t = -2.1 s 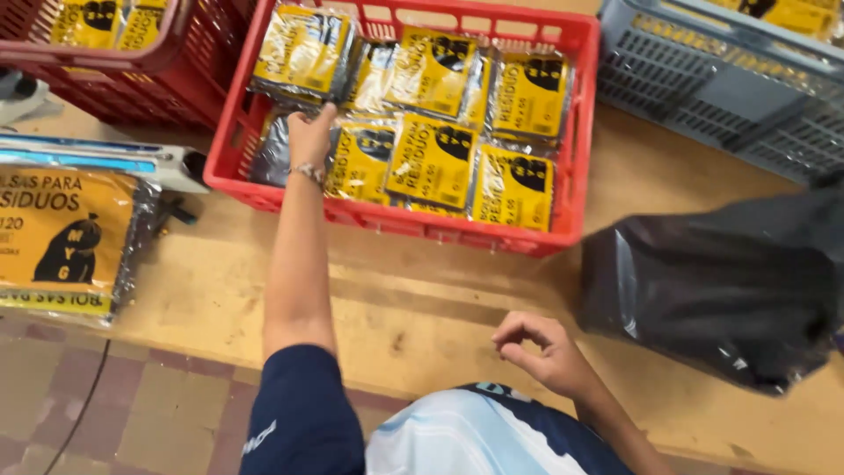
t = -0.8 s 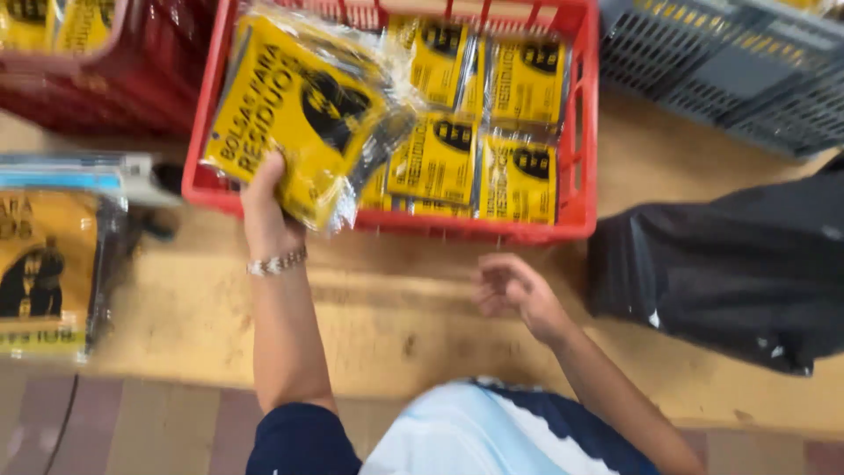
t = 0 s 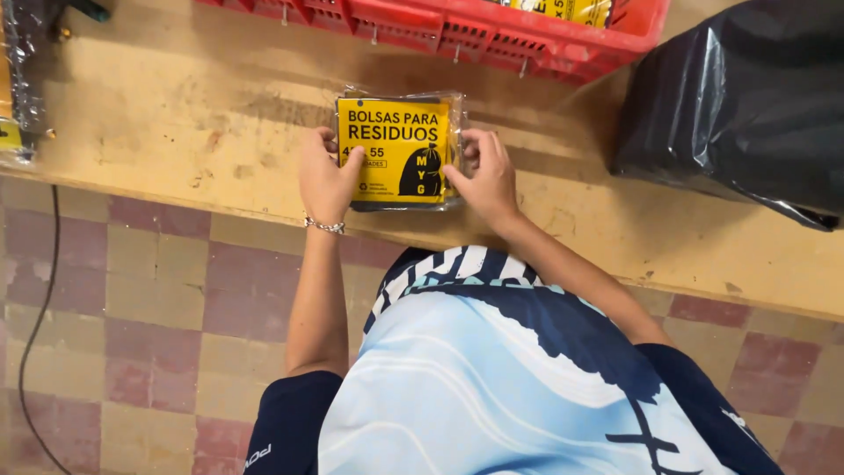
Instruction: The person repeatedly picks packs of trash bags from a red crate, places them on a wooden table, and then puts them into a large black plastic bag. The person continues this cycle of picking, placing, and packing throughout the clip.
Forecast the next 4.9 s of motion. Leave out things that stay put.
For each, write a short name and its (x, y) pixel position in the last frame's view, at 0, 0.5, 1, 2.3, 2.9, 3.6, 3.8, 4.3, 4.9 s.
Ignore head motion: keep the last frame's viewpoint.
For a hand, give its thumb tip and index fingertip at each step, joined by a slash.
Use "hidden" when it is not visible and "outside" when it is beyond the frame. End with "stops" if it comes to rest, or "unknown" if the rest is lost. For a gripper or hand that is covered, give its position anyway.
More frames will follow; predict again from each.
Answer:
small stack of yellow trash bag packs: hidden hidden hidden (527, 203) (516, 189) (523, 193) stops
left hand: (361, 153)/(334, 136) (370, 144)/(347, 141) (385, 149)/(373, 150) (383, 153)/(365, 148) (471, 186)/(464, 173) (365, 145)/(344, 134) (369, 149)/(347, 133) (382, 166)/(367, 141) (377, 148)/(353, 137)
right hand: (442, 173)/(462, 138) (447, 160)/(462, 155) (458, 152)/(471, 145) (461, 168)/(471, 144) (559, 181)/(571, 177) (446, 201)/(444, 178) (430, 219)/(420, 191) stops

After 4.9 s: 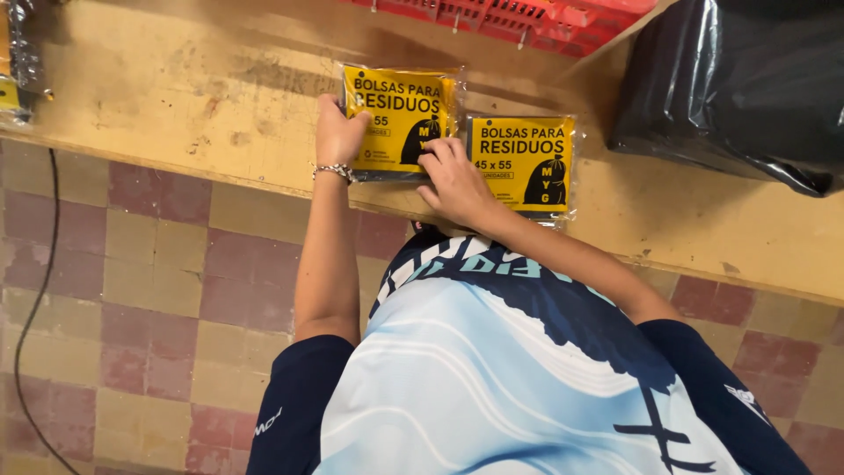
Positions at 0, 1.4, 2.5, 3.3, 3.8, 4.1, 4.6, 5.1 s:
stack of yellow trash bag packs: (400, 121) (403, 123) (506, 166) (473, 167) stops
single yellow trash bag pack: hidden hidden hidden outside outside outside outside (531, 111)
left hand: (374, 114)/(350, 103) (381, 119)/(361, 106) (481, 159)/(449, 134) outside outside outside outside (476, 70)/(459, 11)
right hand: (421, 188)/(421, 162) (563, 168)/(573, 157) (544, 160)/(580, 147) (550, 162)/(585, 137) (561, 158)/(580, 135) (573, 160)/(588, 138) (635, 62)/outside (601, 84)/(599, 101)

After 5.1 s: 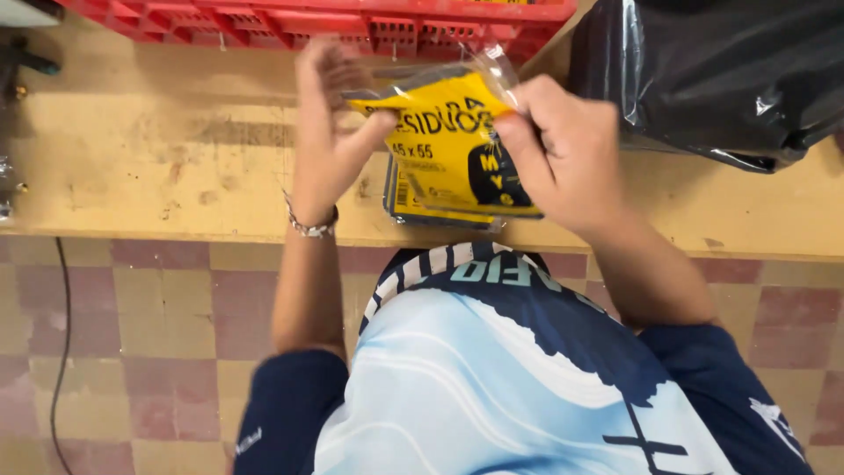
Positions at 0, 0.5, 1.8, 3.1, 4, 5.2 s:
stack of yellow trash bag packs: (435, 201) (458, 169) (461, 164) (445, 187) (452, 211) (615, 312)
single yellow trash bag pack: (451, 142) (461, 159) hidden hidden hidden hidden
left hand: (395, 110)/(367, 57) (429, 157)/(415, 146) (416, 182)/(406, 119) (456, 187)/(439, 188) (477, 216)/(460, 217) (619, 362)/(571, 336)
right hand: (505, 112)/(510, 126) (500, 141)/(491, 151) (489, 160)/(492, 141) (591, 251)/(592, 244) (632, 273)/(608, 237) (843, 359)/(835, 272)

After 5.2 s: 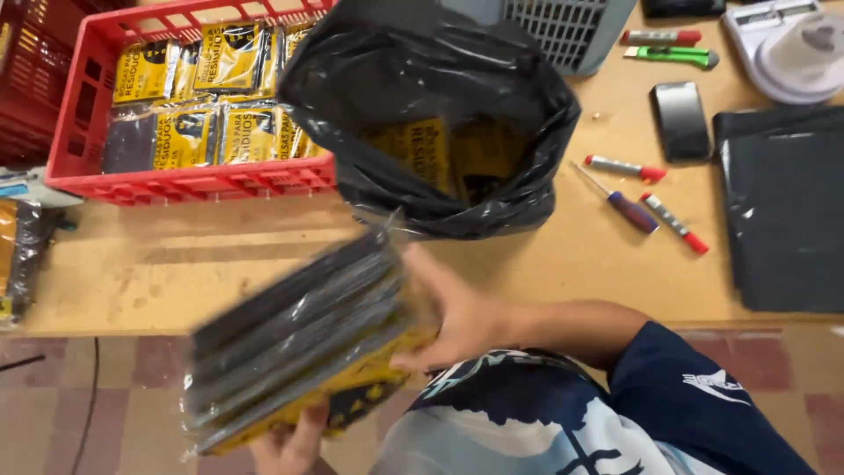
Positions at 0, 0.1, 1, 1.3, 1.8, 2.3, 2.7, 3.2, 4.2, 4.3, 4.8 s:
stack of yellow trash bag packs: (310, 346) (381, 239) (503, 153) (497, 153) (500, 156) (494, 157) (501, 154) (462, 142) (469, 153) (472, 152) (494, 146)
large black plastic bag: (433, 121) (433, 121) (461, 139) (448, 144) (462, 160) (460, 164) (469, 153) (427, 119) (432, 146) (427, 155) (460, 159)
left hand: (321, 391)/(301, 374) (367, 301)/(342, 268) (528, 205)/(471, 226) (506, 257)/(501, 255) (480, 284)/(473, 270) (542, 246)/(538, 237) (532, 229)/(530, 232) (511, 124)/(518, 90) (503, 159)/(499, 125) (499, 163)/(488, 163) (356, 225)/(369, 216)
right hand: (393, 354)/(377, 289) (441, 274)/(414, 233) (511, 154)/(513, 151) (507, 160)/(515, 151) (509, 159)/(518, 149) (499, 164)/(512, 152) (534, 152)/(551, 136) (578, 85)/(576, 73) (578, 46)/(566, 54) (517, 92)/(515, 99) (384, 203)/(364, 155)

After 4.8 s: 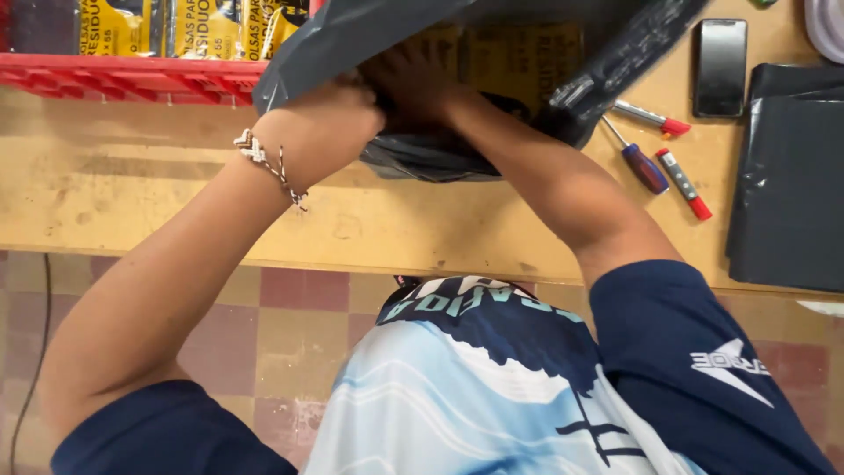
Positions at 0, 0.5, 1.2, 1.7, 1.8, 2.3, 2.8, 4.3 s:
stack of yellow trash bag packs: (525, 63) (525, 63) (525, 63) (521, 134) (516, 140) hidden hidden hidden
large black plastic bag: (475, 79) (455, 98) (449, 73) (451, 123) (450, 120) (452, 122) (454, 128) (461, 127)
left hand: (349, 148)/(365, 139) (298, 53)/(318, 54) (402, 184)/(388, 91) (460, 203)/(465, 187) (460, 192)/(466, 178) (468, 191)/(470, 179) (438, 205)/(438, 191) (513, 209)/(505, 179)
right hand: (380, 123)/(359, 60) (514, 143)/(513, 95) (569, 150)/(600, 124) (522, 187)/(511, 172) (513, 192)/(509, 185) (540, 212)/(508, 196) (530, 207)/(517, 191) (550, 199)/(539, 195)

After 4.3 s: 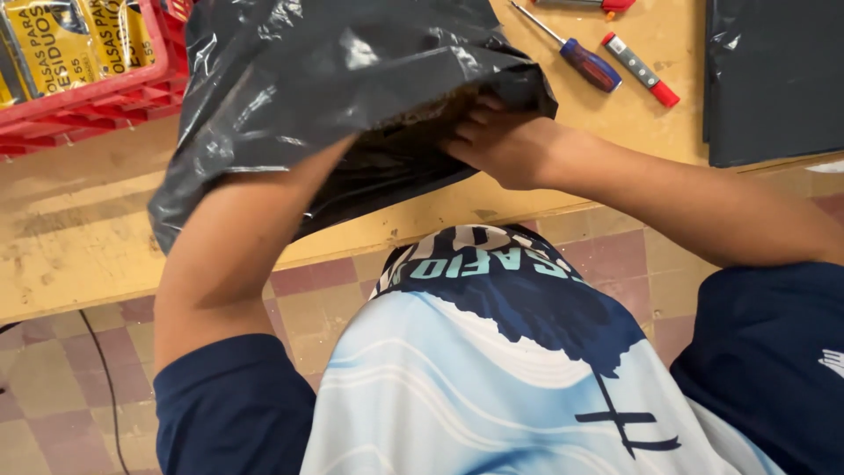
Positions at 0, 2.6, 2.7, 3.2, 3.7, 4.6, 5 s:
large black plastic bag: (350, 99) (361, 130) (361, 125) (360, 92) (358, 97) (358, 108) (403, 83)
left hand: (435, 173)/(422, 139) (339, 235)/(354, 184) (351, 244)/(351, 198) (367, 234)/(366, 201) (423, 198)/(420, 168) (455, 157)/(439, 152) (474, 41)/outside
right hand: (471, 151)/(458, 150) (308, 102)/(263, 81) (308, 95)/(255, 82) (309, 115)/(264, 93) (308, 144)/(263, 109) (454, 157)/(460, 146) (513, 112)/(519, 98)

